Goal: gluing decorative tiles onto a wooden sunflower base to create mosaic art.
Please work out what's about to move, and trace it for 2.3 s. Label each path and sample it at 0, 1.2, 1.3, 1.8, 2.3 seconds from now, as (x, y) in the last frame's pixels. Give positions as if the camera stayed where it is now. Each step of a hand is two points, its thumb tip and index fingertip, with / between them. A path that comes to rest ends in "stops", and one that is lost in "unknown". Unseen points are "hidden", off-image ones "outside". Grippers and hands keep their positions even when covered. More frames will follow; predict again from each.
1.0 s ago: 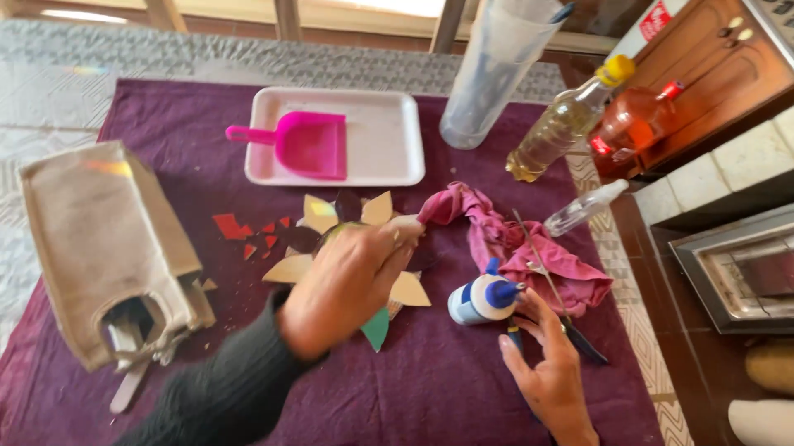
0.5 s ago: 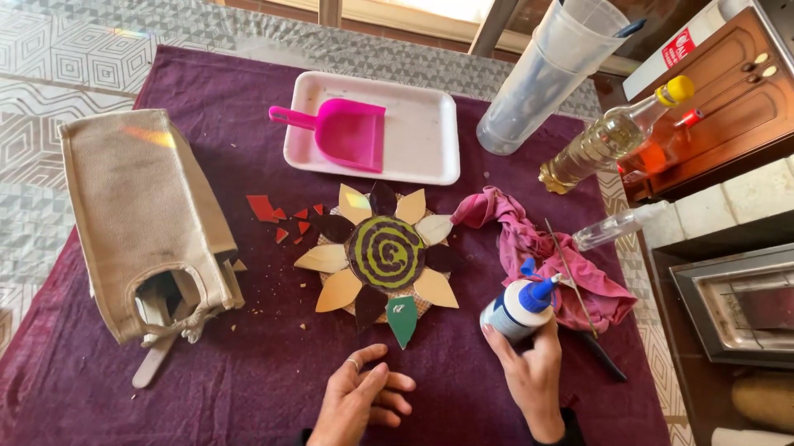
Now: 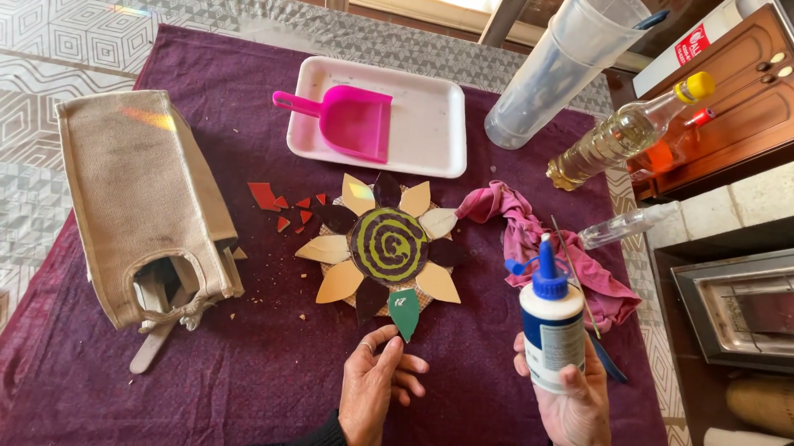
white glue bottle with blue nozzle: (552, 330) (605, 288) (591, 271) (529, 254) (513, 252)
green leaf-shaped tile: (404, 312) (432, 313) (437, 307) (441, 319) (440, 314)
left hand: (393, 337)/(398, 330) (427, 329)/(429, 340) stops
right hand: (567, 370)/(551, 316) (643, 282)/(618, 251) (604, 265)/(599, 232) (523, 245)/(535, 218) (513, 275)/(517, 222)

